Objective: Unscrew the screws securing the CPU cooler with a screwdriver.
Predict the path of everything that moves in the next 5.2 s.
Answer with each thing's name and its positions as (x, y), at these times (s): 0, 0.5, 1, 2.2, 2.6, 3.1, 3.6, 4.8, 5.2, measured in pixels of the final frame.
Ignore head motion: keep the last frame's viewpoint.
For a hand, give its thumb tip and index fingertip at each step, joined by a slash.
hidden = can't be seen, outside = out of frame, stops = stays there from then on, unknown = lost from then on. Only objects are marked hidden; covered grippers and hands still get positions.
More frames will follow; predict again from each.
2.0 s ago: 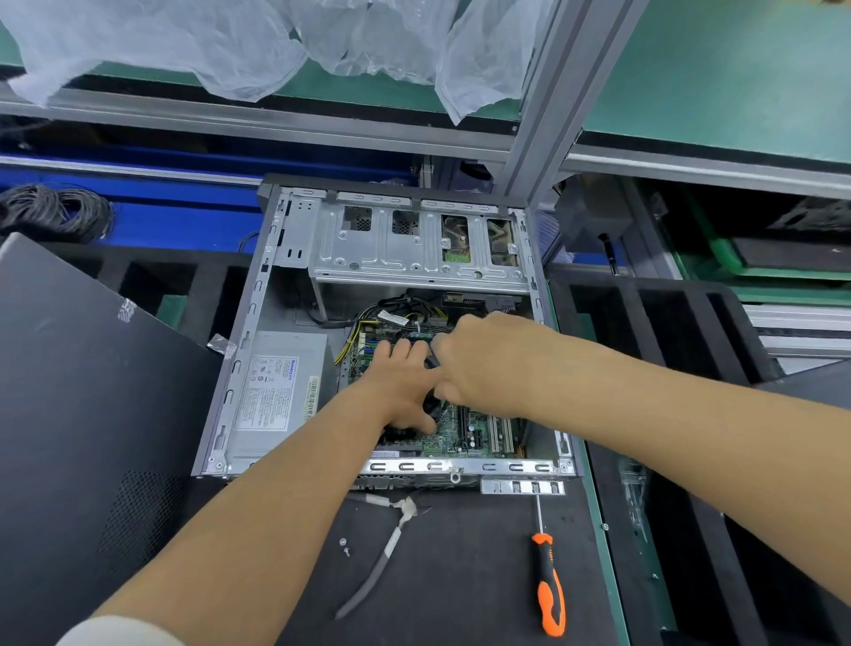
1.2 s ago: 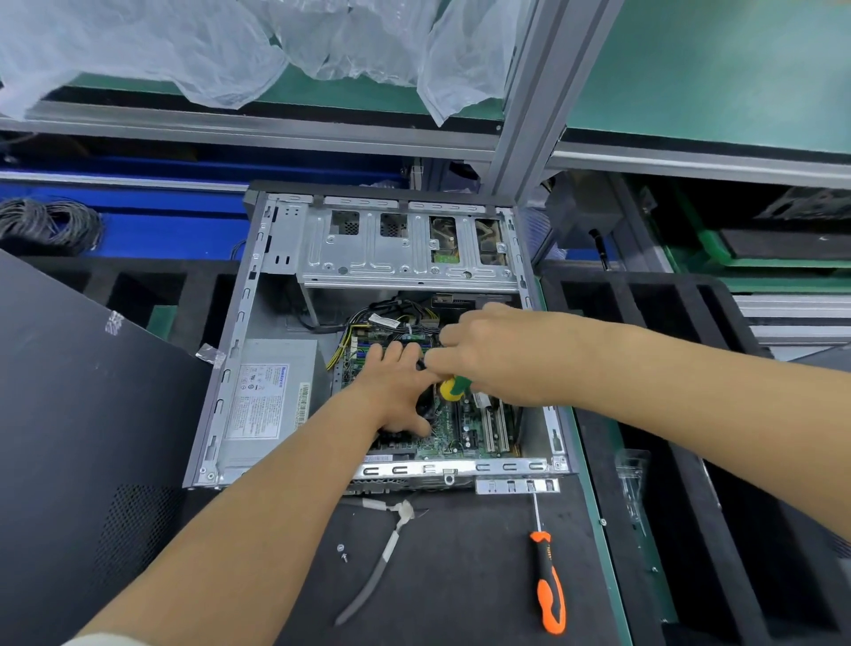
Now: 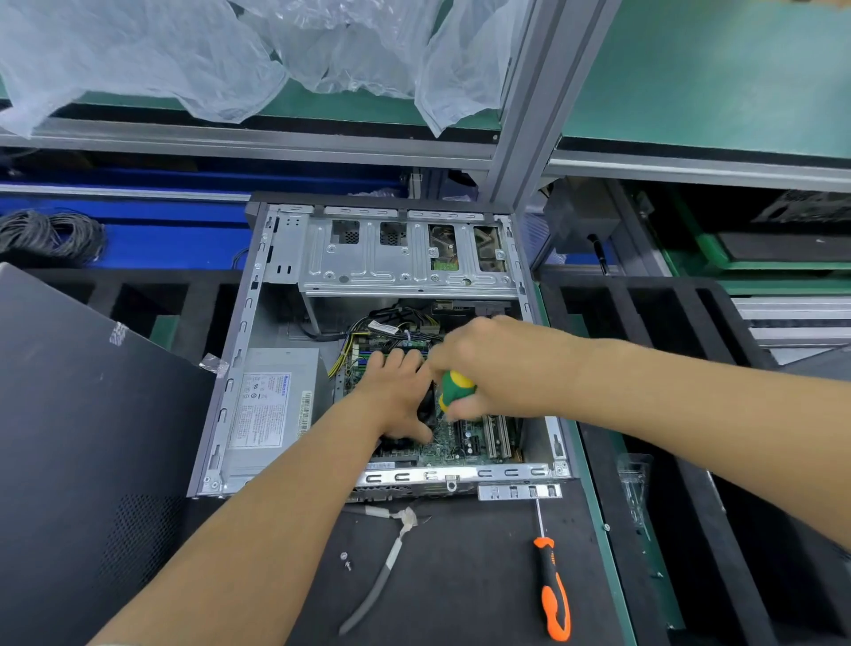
left hand: (433, 436)/(431, 378) (433, 434)/(426, 380) (432, 435)/(429, 374) (432, 437)/(434, 371) (432, 438)/(435, 367) (437, 441)/(437, 366) (463, 409)/(464, 383) (458, 397)/(449, 389) (470, 406)/(434, 396)
right hand: (440, 416)/(443, 372) (468, 379)/(435, 375) (452, 390)/(427, 368) (438, 398)/(444, 372) (435, 365)/(477, 370) (438, 361)/(473, 358) (425, 360)/(470, 343) (466, 398)/(454, 353) (474, 378)/(451, 360)

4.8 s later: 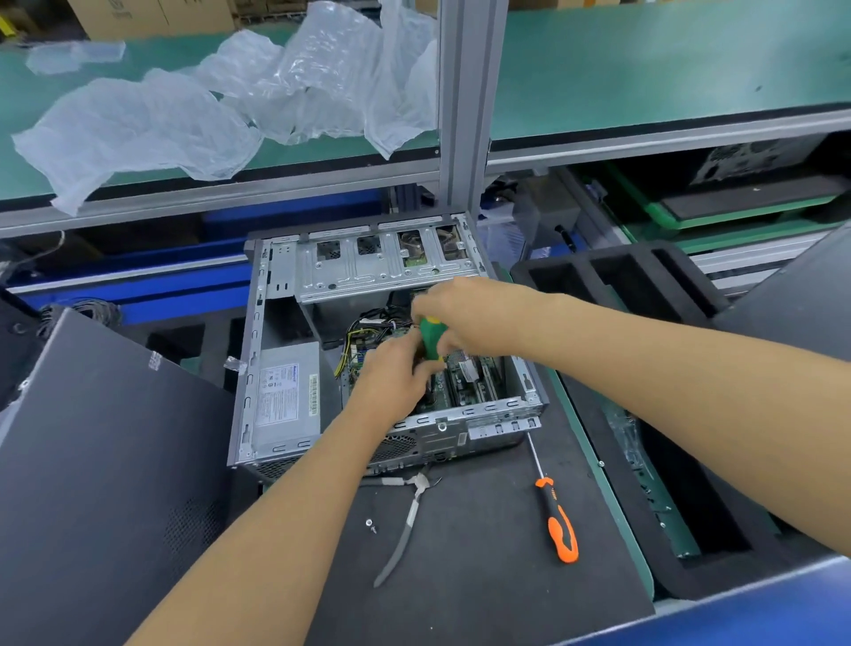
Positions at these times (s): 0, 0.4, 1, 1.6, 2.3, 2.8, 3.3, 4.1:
right hand: (437, 349)/(423, 316) (441, 331)/(420, 321) (438, 336)/(405, 326) (445, 340)/(417, 328) (440, 333)/(417, 326) (448, 332)/(416, 326) (439, 334)/(422, 319) (411, 337)/(455, 316)

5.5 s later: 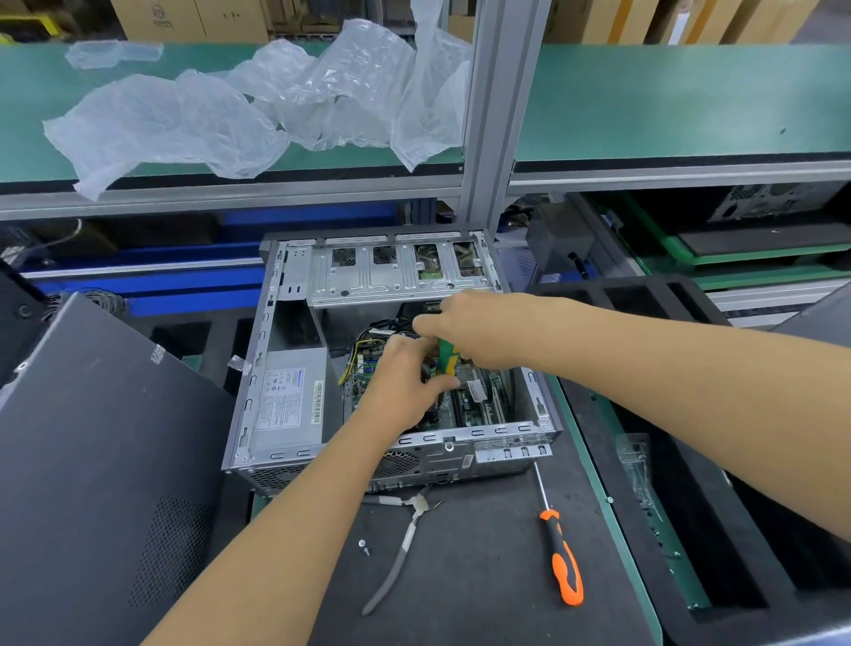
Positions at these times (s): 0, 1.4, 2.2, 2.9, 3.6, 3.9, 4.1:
green and yellow screwdriver: (447, 357) (448, 360) (447, 362) (442, 364) (442, 346) (409, 309) (399, 315)
left hand: (460, 378)/(449, 361) (460, 382)/(452, 372) (461, 380)/(452, 372) (426, 380)/(429, 352) (359, 331)/(370, 322) (354, 350)/(368, 358) (358, 372)/(368, 373)
right hand: (465, 339)/(437, 332) (455, 354)/(444, 337) (425, 353)/(450, 329) (442, 364)/(431, 346) (439, 347)/(436, 320) (406, 304)/(417, 284) (392, 312)/(403, 293)

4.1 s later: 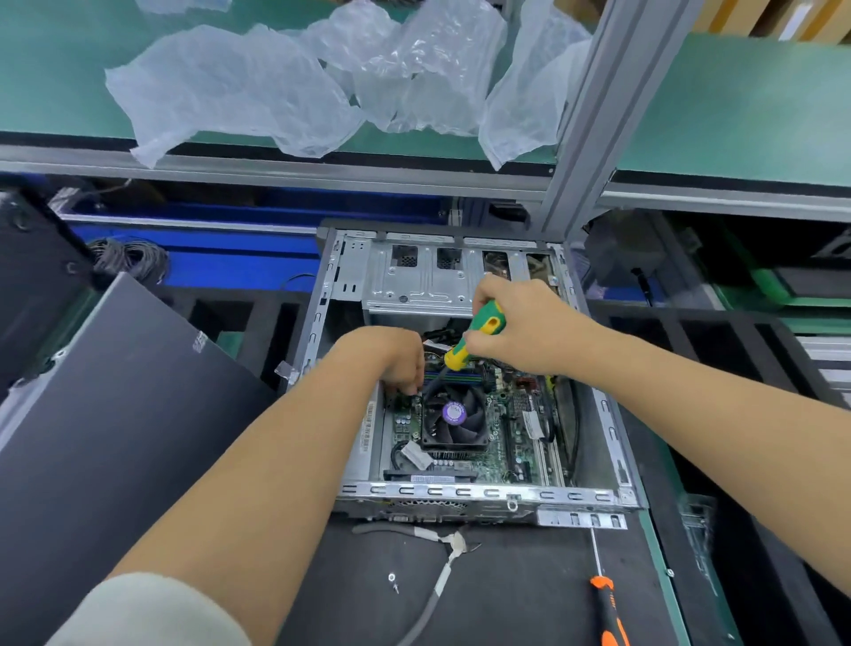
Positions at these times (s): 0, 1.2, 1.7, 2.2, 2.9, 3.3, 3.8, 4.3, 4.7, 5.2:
green and yellow screwdriver: (471, 341) (420, 357) (420, 365) (420, 368) (410, 363) (419, 366) stops
left hand: (407, 388)/(418, 390) (407, 382)/(403, 377) (398, 334)/(402, 351) (383, 333)/(389, 337) (382, 332)/(375, 357) (384, 332)/(379, 346) (383, 336)/(381, 344) (382, 336)/(382, 342) (390, 332)/(379, 345) (383, 339)/(378, 347)
right hand: (463, 338)/(478, 317) (399, 349)/(428, 325) (406, 349)/(444, 339) (395, 335)/(437, 340) (400, 357)/(391, 340) (388, 346)/(429, 327) (386, 352)/(438, 337) (387, 349)/(443, 347) (385, 351)/(440, 345) (383, 351)/(441, 331)

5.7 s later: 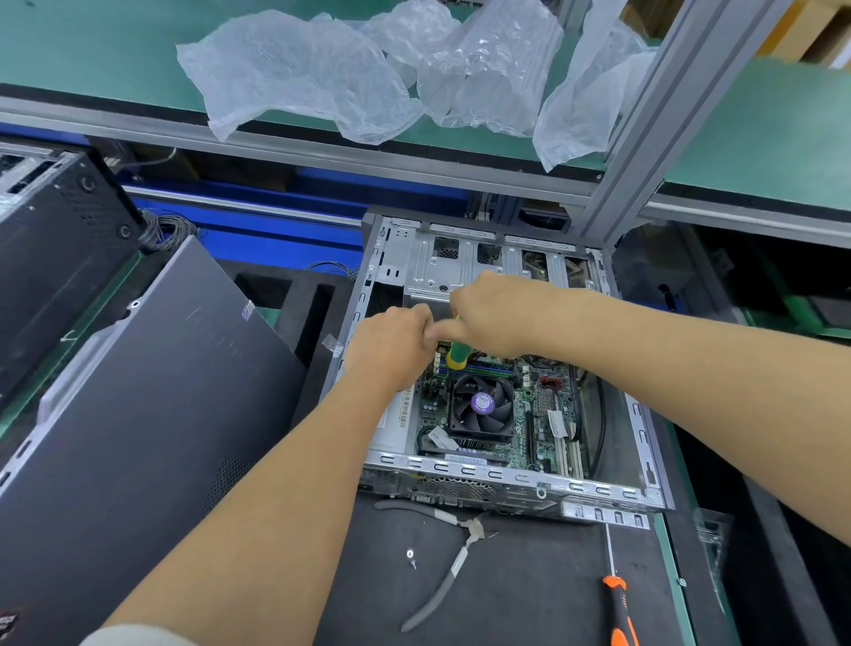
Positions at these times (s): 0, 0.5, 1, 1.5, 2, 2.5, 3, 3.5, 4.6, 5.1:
right hand: (429, 323)/(472, 324) (432, 327)/(487, 322) (430, 333)/(462, 317) (437, 338)/(448, 317) (442, 340)/(445, 317) (440, 345)/(444, 326) (439, 338)/(454, 317) (441, 334)/(458, 310) (453, 348)/(437, 329) (452, 347)/(432, 327)

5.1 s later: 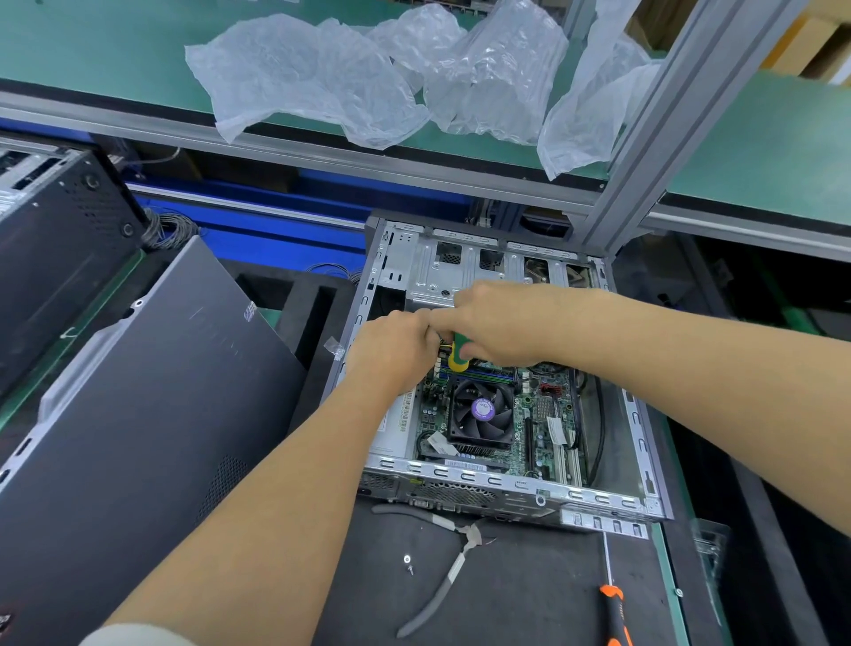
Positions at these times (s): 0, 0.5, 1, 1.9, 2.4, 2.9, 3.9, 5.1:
right hand: (454, 352)/(435, 332) (448, 345)/(437, 332) (450, 356)/(441, 332) (449, 346)/(436, 327) (461, 341)/(447, 331) (456, 362)/(437, 334) (456, 364)/(442, 332) (440, 345)/(475, 313)

